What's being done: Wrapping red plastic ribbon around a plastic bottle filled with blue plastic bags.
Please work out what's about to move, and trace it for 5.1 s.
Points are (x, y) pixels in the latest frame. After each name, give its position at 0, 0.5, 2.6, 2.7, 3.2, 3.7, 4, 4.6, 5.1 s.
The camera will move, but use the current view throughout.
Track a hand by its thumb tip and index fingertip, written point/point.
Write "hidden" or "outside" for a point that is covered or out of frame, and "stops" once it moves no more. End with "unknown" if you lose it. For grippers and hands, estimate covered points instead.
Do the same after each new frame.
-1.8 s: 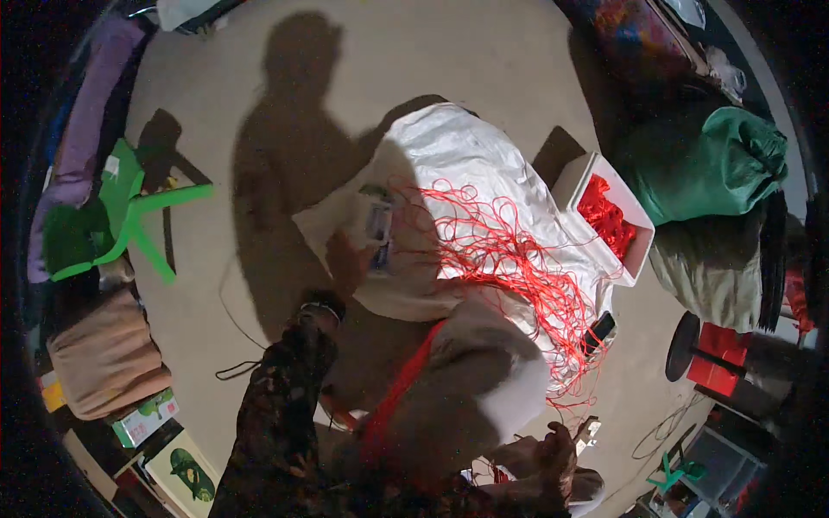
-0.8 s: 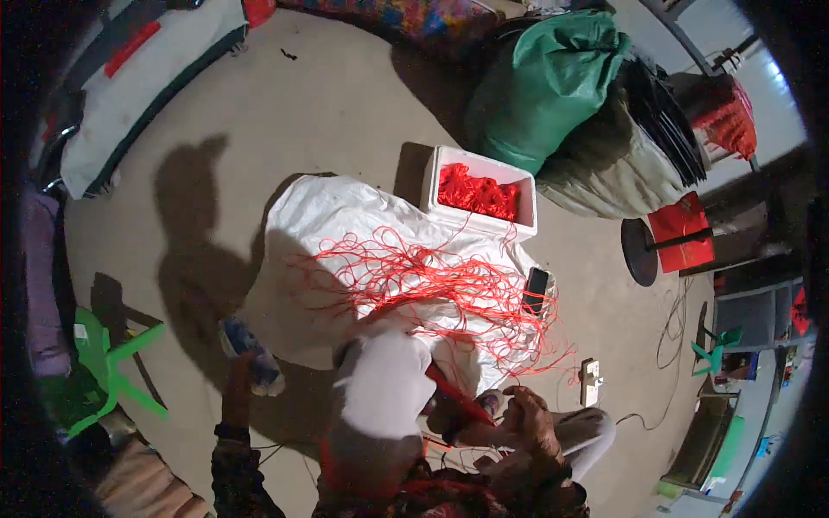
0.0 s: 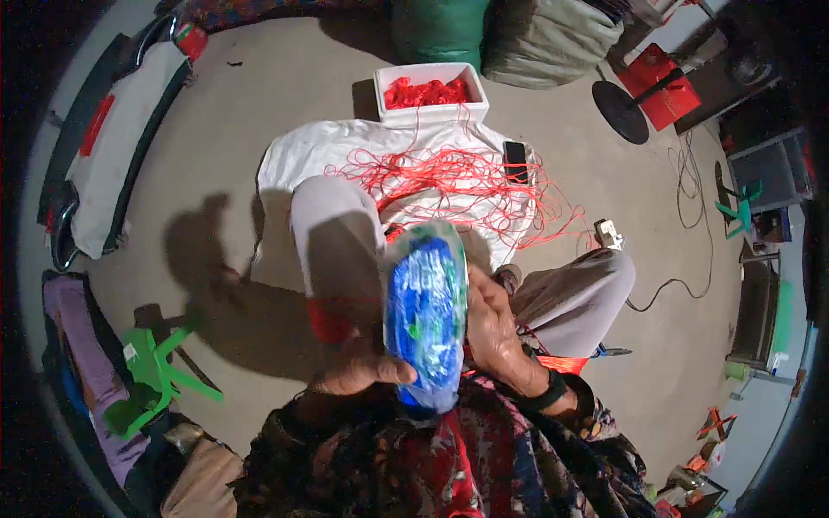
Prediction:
plastic container bundled with blue plastic bags: (425, 317) (418, 321) (496, 378) (496, 378) (496, 366) (460, 330) (454, 333) (464, 341) (441, 287)
red plastic ribbon skein: (551, 364) (505, 354) (456, 315) (453, 315) (468, 262) (479, 261) (477, 263) (482, 268) (494, 353)
left hand: (421, 377)/(439, 317) (437, 371)/(440, 303) (421, 344)/(444, 327) (396, 346)/(423, 337) (392, 336)/(398, 329) (436, 370)/(414, 305) (438, 385)/(429, 327) (445, 392)/(440, 334) (422, 316)/(424, 290)
right hand: (459, 278)/(437, 272) (494, 270)/(478, 286) (490, 327)/(467, 320) (487, 316)/(458, 320) (483, 356)/(465, 326) (464, 305)/(449, 307) (467, 311)/(451, 310) (467, 321)/(451, 308) (511, 331)/(496, 323)

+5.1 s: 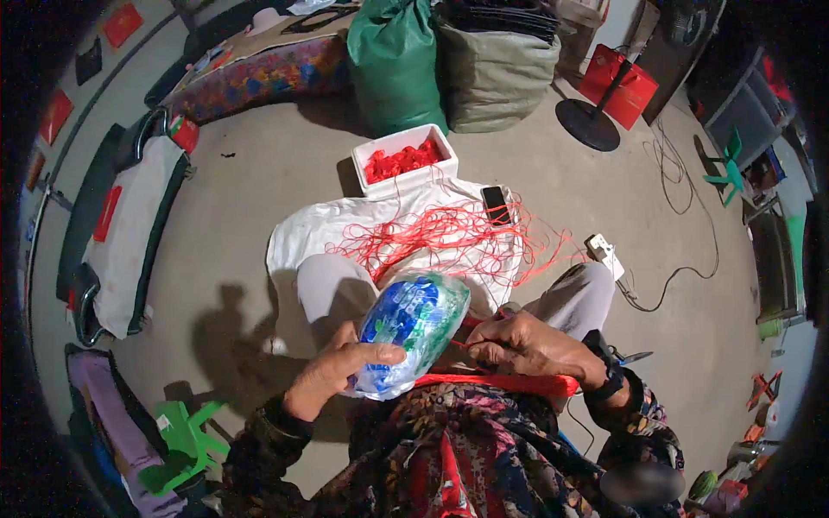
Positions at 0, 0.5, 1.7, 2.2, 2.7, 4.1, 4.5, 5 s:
plastic container bundled with blue plastic bags: (412, 330) (440, 376) (446, 374) (444, 355) (414, 348) (351, 295) (415, 349) (419, 351)
red plastic ribbon skein: (473, 378) (453, 370) (454, 363) (454, 346) (422, 348) (382, 274) (440, 334) (432, 337)
left hand: (400, 355)/(407, 336) (429, 392)/(418, 384) (428, 405)/(427, 338) (423, 384)/(412, 317) (403, 368)/(393, 314) (352, 347)/(349, 279) (398, 381)/(393, 302) (395, 374)/(393, 303)
right hand: (482, 356)/(471, 352) (464, 348)/(453, 337) (452, 306)/(445, 313) (451, 300)/(449, 298) (452, 328)/(447, 321) (434, 327)/(427, 321) (424, 279)/(419, 279) (419, 278)/(413, 280)

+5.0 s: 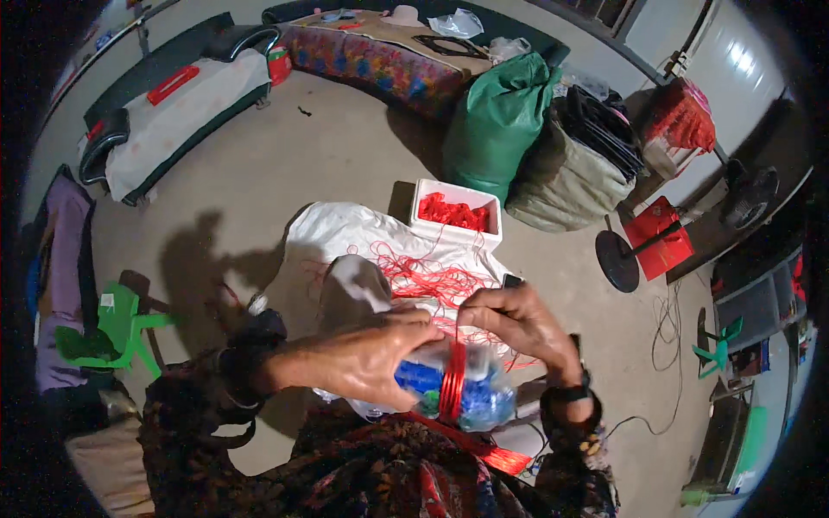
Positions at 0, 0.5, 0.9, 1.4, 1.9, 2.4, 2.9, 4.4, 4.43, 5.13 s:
plastic container bundled with blue plastic bags: (438, 386) (441, 382) (419, 374) (431, 377) (428, 367) (411, 276) (404, 292) (421, 352) (433, 363) (458, 381)
red plastic ribbon skein: (453, 379) (458, 378) (434, 370) (447, 375) (448, 363) (421, 267) (418, 284) (452, 351) (463, 359) (474, 379)
left hand: (406, 396)/(432, 336) (417, 394)/(444, 332) (398, 390)/(422, 334) (409, 391)/(434, 334) (407, 384)/(428, 329) (400, 296)/(408, 259) (394, 317)/(408, 287) (414, 365)/(424, 319) (419, 380)/(430, 331) (435, 399)/(467, 344)
right hand: (469, 329)/(460, 327) (476, 332)/(468, 330) (468, 346)/(464, 344) (476, 337)/(468, 336) (480, 337)/(472, 330) (469, 364)/(452, 348) (495, 372)/(500, 368) (491, 353)/(490, 347) (493, 346)/(492, 339) (491, 312)/(488, 315)

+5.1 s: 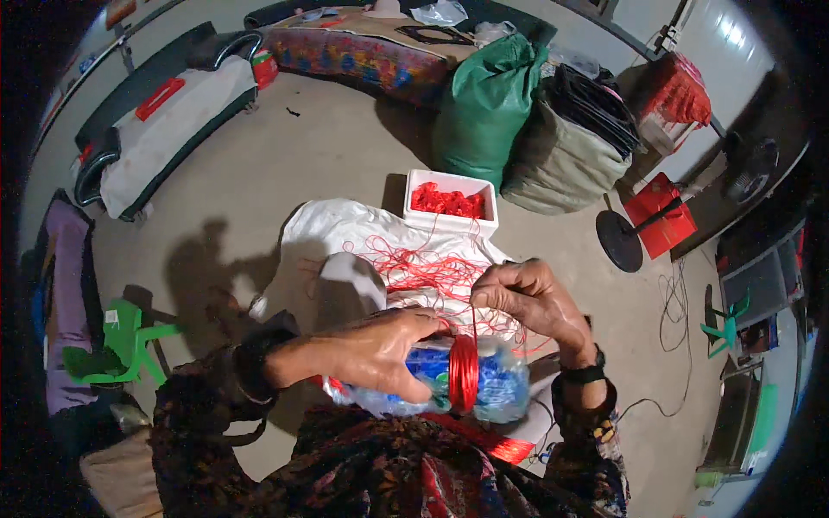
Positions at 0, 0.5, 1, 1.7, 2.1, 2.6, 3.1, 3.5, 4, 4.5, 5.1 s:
plastic container bundled with blue plastic bags: (447, 376) (413, 312) (403, 290) (416, 288) (452, 365) (431, 365) (404, 314) (414, 299) (436, 375) (401, 301) (422, 405)
red plastic ribbon skein: (464, 373) (431, 310) (419, 285) (430, 280) (466, 361) (448, 363) (415, 313) (424, 291) (457, 371) (408, 297) (430, 400)
left hand: (423, 395)/(456, 336) (397, 336)/(409, 285) (387, 323)/(401, 266) (401, 317)/(416, 265) (429, 391)/(459, 315) (410, 380)/(433, 335) (388, 333)/(397, 290) (387, 337)/(416, 272) (414, 390)/(449, 329) (386, 321)/(390, 283) (394, 426)/(412, 359)
right hand: (478, 303)/(475, 306) (478, 376)/(469, 369) (460, 370)/(454, 366) (455, 382)/(450, 373) (482, 307)/(476, 316) (488, 324)/(482, 322) (449, 373)/(442, 366) (465, 334)/(459, 332) (458, 295)/(458, 299) (450, 356)/(444, 356) (432, 344)/(428, 354)

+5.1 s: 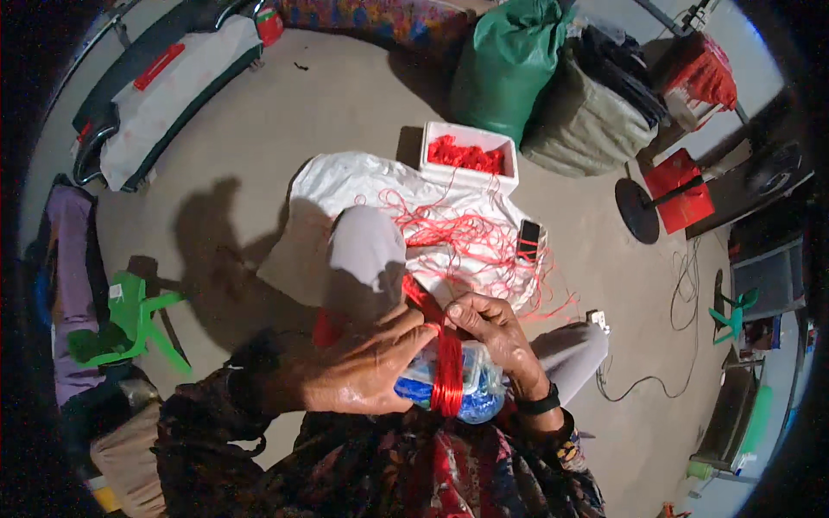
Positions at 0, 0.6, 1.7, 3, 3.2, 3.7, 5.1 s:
plastic container bundled with blue plastic bags: (440, 378) (423, 416) (402, 407) (410, 411) (410, 412) (426, 404) (425, 295)
red plastic ribbon skein: (448, 372) (427, 409) (416, 409) (418, 405) (418, 405) (425, 402) (436, 284)
left hand: (409, 400)/(430, 327) (404, 420)/(412, 346) (311, 318)/(323, 314) (376, 431)/(401, 371) (374, 439)/(401, 367) (396, 426)/(419, 366) (413, 329)/(424, 270)
right hand: (453, 310)/(447, 321) (449, 361)/(441, 364) (437, 372)/(434, 371) (439, 368)/(433, 368) (442, 362)/(436, 365) (457, 346)/(446, 356) (454, 370)/(450, 363)

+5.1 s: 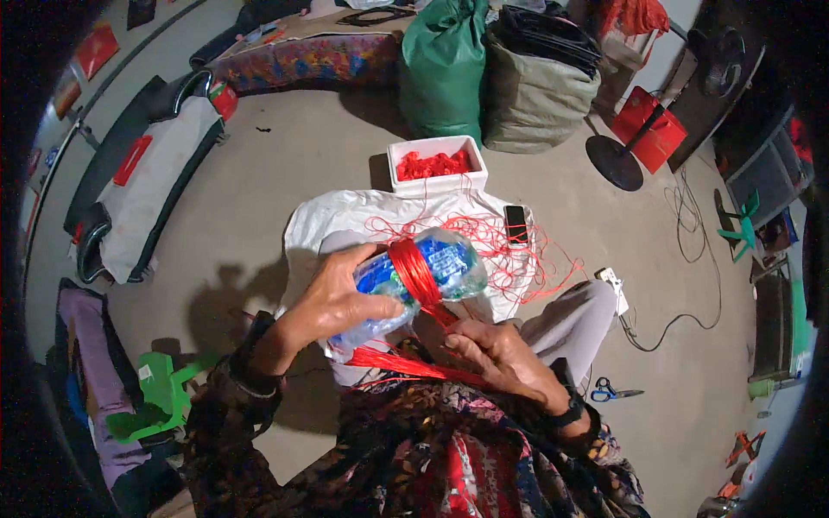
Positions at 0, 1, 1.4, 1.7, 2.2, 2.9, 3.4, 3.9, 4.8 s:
plastic container bundled with blue plastic bags: (404, 281) (402, 274) (468, 335) (416, 274) (468, 359) (458, 349) (389, 254) (373, 262) (399, 286)
red plastic ribbon skein: (414, 272) (402, 265) (485, 330) (415, 269) (481, 356) (473, 342) (397, 235) (379, 242) (391, 282)
left hand: (400, 312)/(399, 261) (386, 318)/(390, 235) (454, 375)/(470, 299) (401, 314)/(405, 238) (440, 380)/(467, 314) (436, 372)/(455, 304) (365, 270)/(383, 264) (357, 277)/(375, 250) (387, 328)/(379, 240)
right hand: (453, 345)/(451, 341) (457, 344)/(453, 334) (474, 241)/(475, 245) (463, 325)/(456, 324) (475, 273)/(476, 278) (465, 276)/(465, 287) (460, 311)/(449, 322) (467, 332)/(458, 334) (442, 331)/(436, 332)

